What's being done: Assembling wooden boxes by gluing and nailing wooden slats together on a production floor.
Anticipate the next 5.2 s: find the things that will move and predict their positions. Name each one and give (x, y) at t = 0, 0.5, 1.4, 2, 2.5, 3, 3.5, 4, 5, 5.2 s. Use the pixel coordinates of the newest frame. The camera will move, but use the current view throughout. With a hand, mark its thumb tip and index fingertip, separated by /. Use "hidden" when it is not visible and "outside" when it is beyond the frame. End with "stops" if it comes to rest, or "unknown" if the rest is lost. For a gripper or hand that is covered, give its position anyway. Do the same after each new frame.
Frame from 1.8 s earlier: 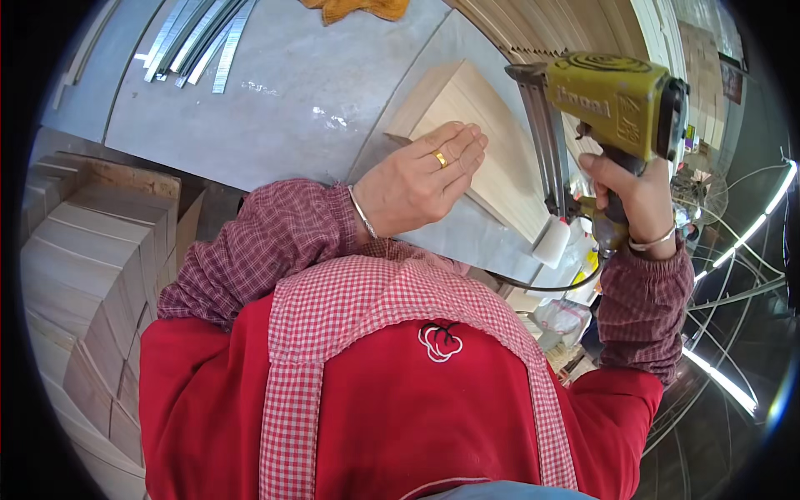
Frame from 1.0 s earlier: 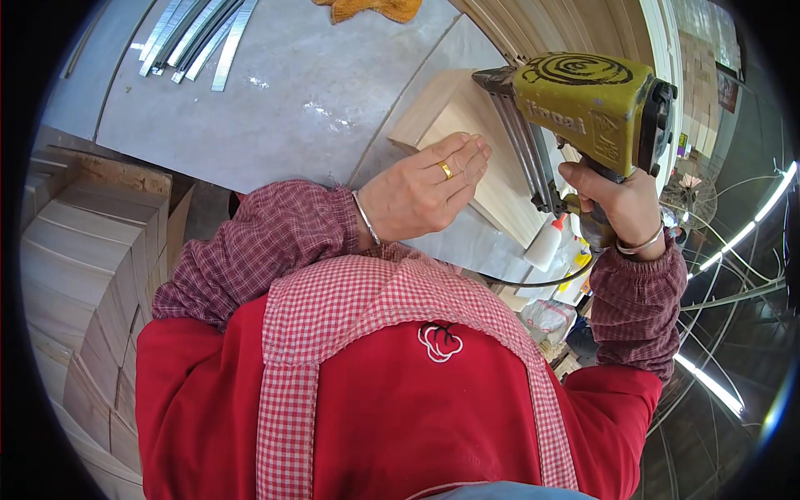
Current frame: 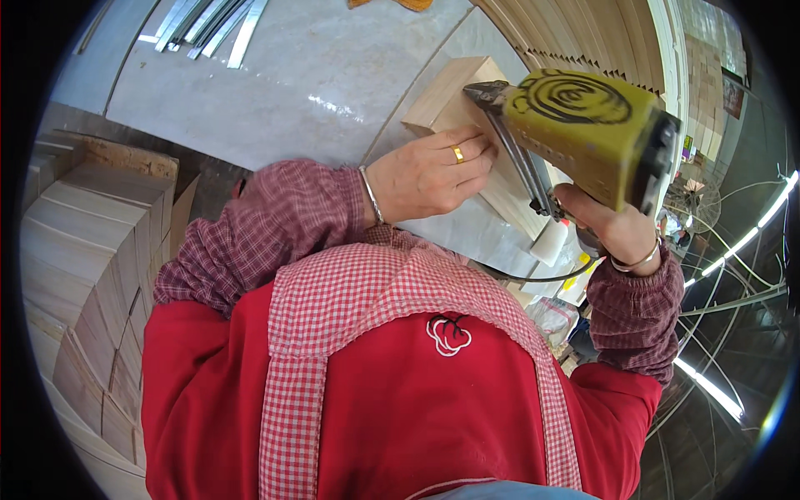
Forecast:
finished wooden box: (475, 131) (472, 119) (521, 130) (526, 148) (551, 0) hidden (109, 467) hidden hidden hidden
yellow pneumatic nail gun: (578, 135) (568, 143) (603, 249) (577, 227) (589, 231) stops
left hand: (472, 174)/(489, 160) (461, 193)/(477, 181) (495, 137)/(546, 116) (491, 157)/(545, 132) (568, 94)/(507, 1) (169, 400)/(184, 421) (155, 465)/(143, 473) unknown
right hand: (561, 201)/(572, 155) (550, 214)/(561, 170) (586, 254)/(591, 258) (560, 233)/(578, 235) (527, 155)/(521, 102) (447, 204)/outside (415, 174)/(368, 125) (480, 188)/(461, 156) (549, 164)/(537, 147) (569, 188)/(561, 169)

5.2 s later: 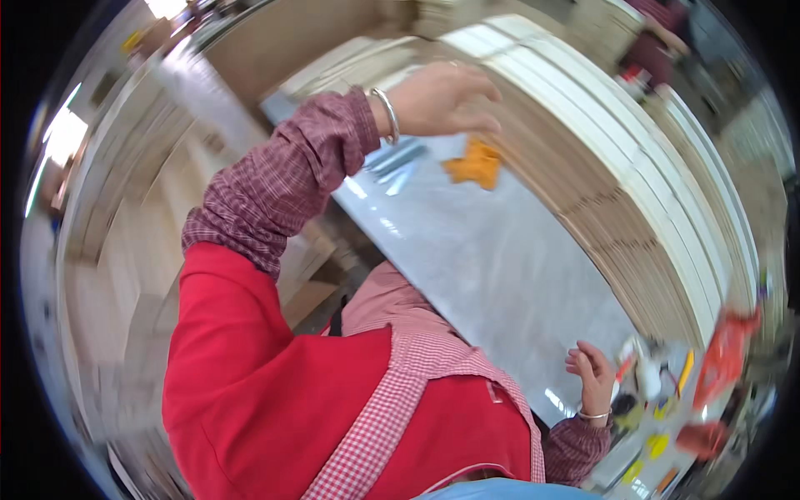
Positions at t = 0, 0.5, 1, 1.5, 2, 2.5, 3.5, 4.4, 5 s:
finished wooden box: (144, 240) (144, 240) (144, 240) (151, 245) (150, 245) (186, 231) (558, 159) (563, 303) (522, 276)
metal putty knife: hidden hidden hidden hidden hidden hidden (665, 418) (660, 431) (596, 339)
left hand: (492, 127)/(491, 102) (490, 199)/(483, 182) (134, 182)/(133, 176) (144, 188)/(138, 189) (140, 190)/(136, 194) (355, 109)/(350, 111) (432, 79)/(443, 45) (553, 278)/(561, 279) (561, 280)/(579, 275)
right hand: (583, 358)/(582, 345) (564, 316)/(558, 311) (553, 290)/(546, 295) (554, 290)/(548, 299) (555, 291)/(550, 298) (552, 299)/(547, 298) (663, 417)/(663, 419) (657, 437)/(654, 439) (586, 364)/(599, 346)

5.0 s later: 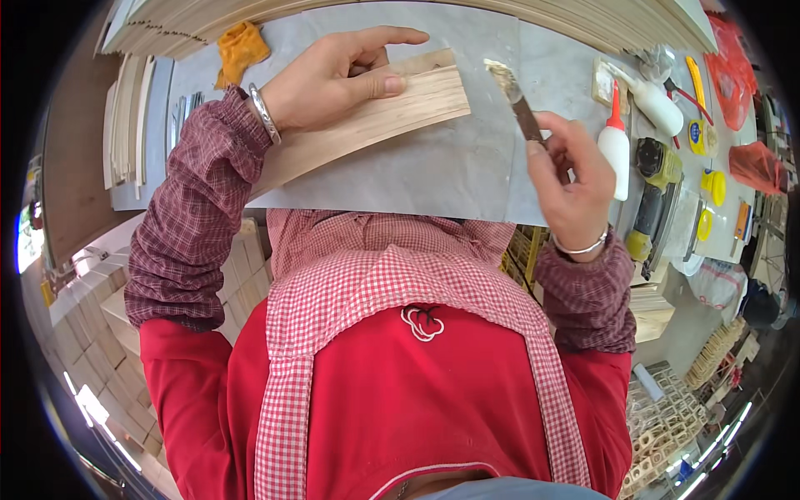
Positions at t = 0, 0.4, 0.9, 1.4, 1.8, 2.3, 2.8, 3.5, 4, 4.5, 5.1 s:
finished wooden box: (362, 115) (370, 118) (372, 116) (373, 118) (377, 119) (299, 136) (116, 373) (164, 391) (169, 391) hidden hidden
metal putty knife: (521, 110) (480, 106) (454, 98) (466, 86) (473, 93) (520, 113) (430, 48) (471, 50) (499, 56) (711, 135) (703, 146)
left hand: (393, 82)/(418, 51) (400, 80)/(425, 48) (395, 78)/(431, 48) (387, 65)/(425, 46) (388, 58)/(423, 46) (241, 170)/(231, 168) (106, 369)/(101, 368) (156, 387)/(161, 391) (163, 387)/(166, 391) (101, 288)/(96, 277) unknown
right hand: (536, 153)/(532, 118) (501, 148)/(489, 109) (478, 152)/(466, 119) (492, 146)/(472, 108) (500, 154)/(486, 114) (521, 162)/(519, 125) (450, 79)/(433, 46) (486, 85)/(478, 57) (510, 87)/(504, 57) (697, 161)/(707, 144) (705, 150)/(704, 154)

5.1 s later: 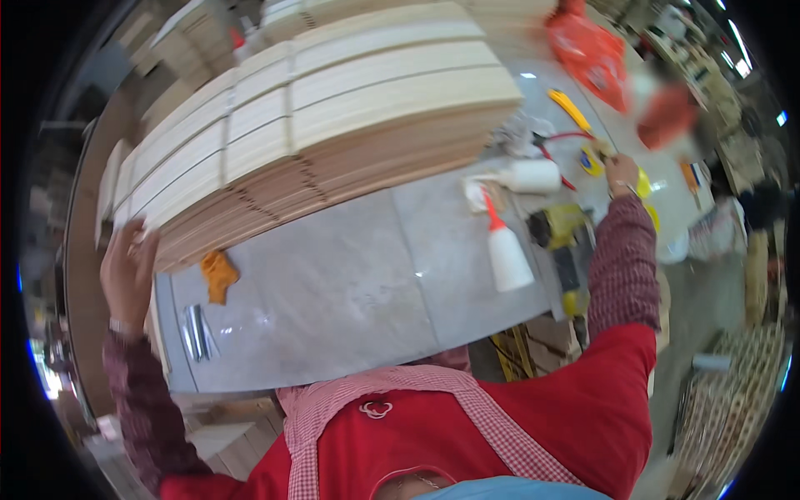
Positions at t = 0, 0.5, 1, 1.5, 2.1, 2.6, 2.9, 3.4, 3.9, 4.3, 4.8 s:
grooved foldable wooden slat (box frame): hidden (264, 80) (267, 61) (264, 92) (299, 268) (366, 302) (367, 303) (352, 303) (329, 303) (310, 307) (302, 311)
left hand: (152, 238)/(143, 220) (208, 119)/(195, 105) (201, 105)/(197, 108) (136, 209)/(158, 192) (152, 305)/(163, 294) (206, 331)/(213, 327) (208, 334)/(212, 329) (229, 338)/(228, 330) (267, 340)/(253, 324) (267, 340)/(244, 313) (273, 345)/(248, 310)
right hand: (607, 158)/(611, 161) (585, 103)/(581, 105) (385, 17)/(382, 38) (410, 44)/(411, 47) (551, 248)/(545, 233) (497, 281)/(494, 276) (477, 282)/(475, 283) (431, 275)/(438, 263) (372, 293)/(339, 261) (338, 321)/(300, 288) (329, 327)/(298, 296)

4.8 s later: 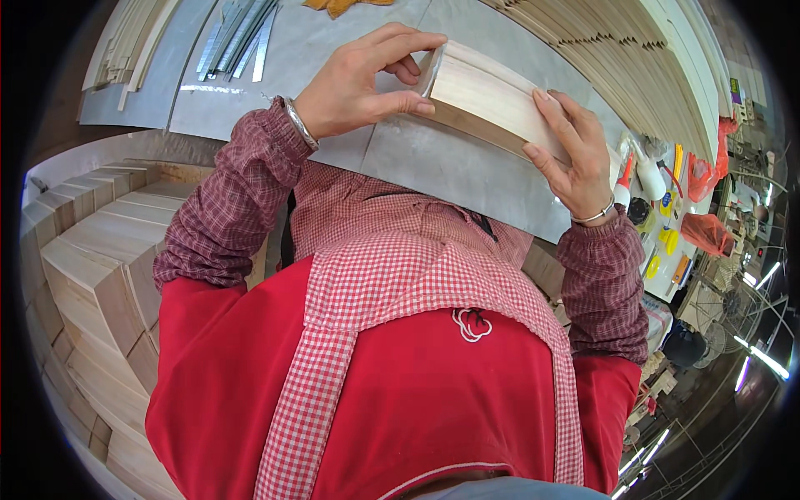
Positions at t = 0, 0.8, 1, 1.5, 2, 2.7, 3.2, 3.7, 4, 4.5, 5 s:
yellow pneumatic nail gun: (641, 216) (641, 216) (641, 216) (641, 216) (641, 216) (660, 239) (624, 89) (544, 40) (556, 47) (612, 107) (620, 149)
grooved foldable wooden slat (box frame): (494, 102) (497, 103) (504, 102) (509, 105) (514, 118) (511, 112) (512, 113) (510, 113) (511, 117) (515, 118) (506, 107)
left hand: (429, 107)/(445, 45) (435, 112)/(449, 46) (436, 110)/(452, 47) (437, 111)/(455, 49) (420, 111)/(442, 47) (426, 111)/(445, 50) (436, 112)/(459, 52) (440, 115)/(463, 56) (440, 115)/(464, 56) (441, 111)/(466, 54) (449, 107)/(468, 48)
right hand: (527, 146)/(536, 95) (521, 149)/(530, 98) (523, 149)/(532, 99) (524, 148)/(534, 100) (643, 196)/(655, 178) (649, 268)/(653, 261) (638, 189)/(642, 175) (589, 151)/(601, 156) (589, 160)/(601, 164) (611, 200)/(605, 143) (613, 242)/(588, 194)

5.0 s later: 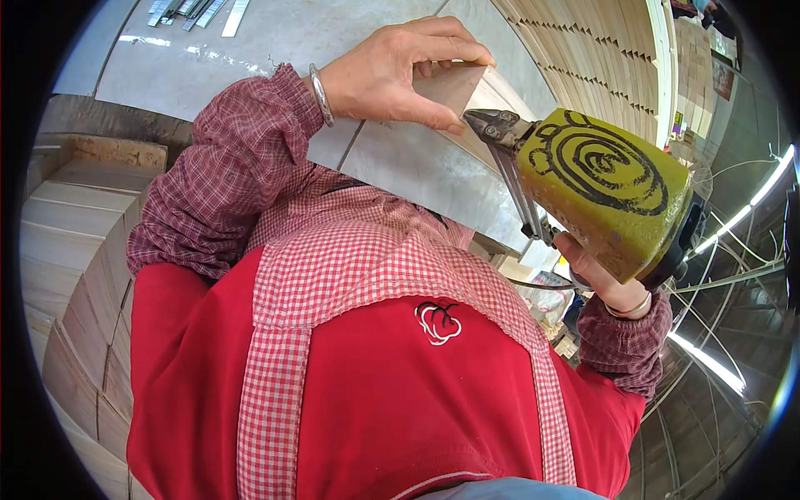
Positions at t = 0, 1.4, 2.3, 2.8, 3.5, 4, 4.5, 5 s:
yellow pneumatic nail gun: (598, 194) (593, 254) (558, 220) (573, 221) stops
grooved foldable wooden slat (box frame): (481, 112) (488, 115) (460, 103) (467, 95) stops
white glue bottle with red nozzle: (546, 206) (546, 206) (546, 206) (546, 201) (576, 186) (529, 136) (535, 131) (556, 105)
left hand: (452, 116)/(495, 65) (433, 100)/(464, 38) (409, 19)/(386, 21) outside/(375, 9) (347, 32)/(348, 25) (353, 39)/(355, 31) (356, 43)/(355, 33) (353, 48)/(354, 38)
right hand: (563, 254)/(552, 215) (575, 262)/(576, 264) (542, 220)/(554, 230) (524, 202)/(542, 205) (594, 212)/(588, 181) (557, 145)/(551, 117) (558, 139)/(559, 114) (576, 111)/(580, 95)

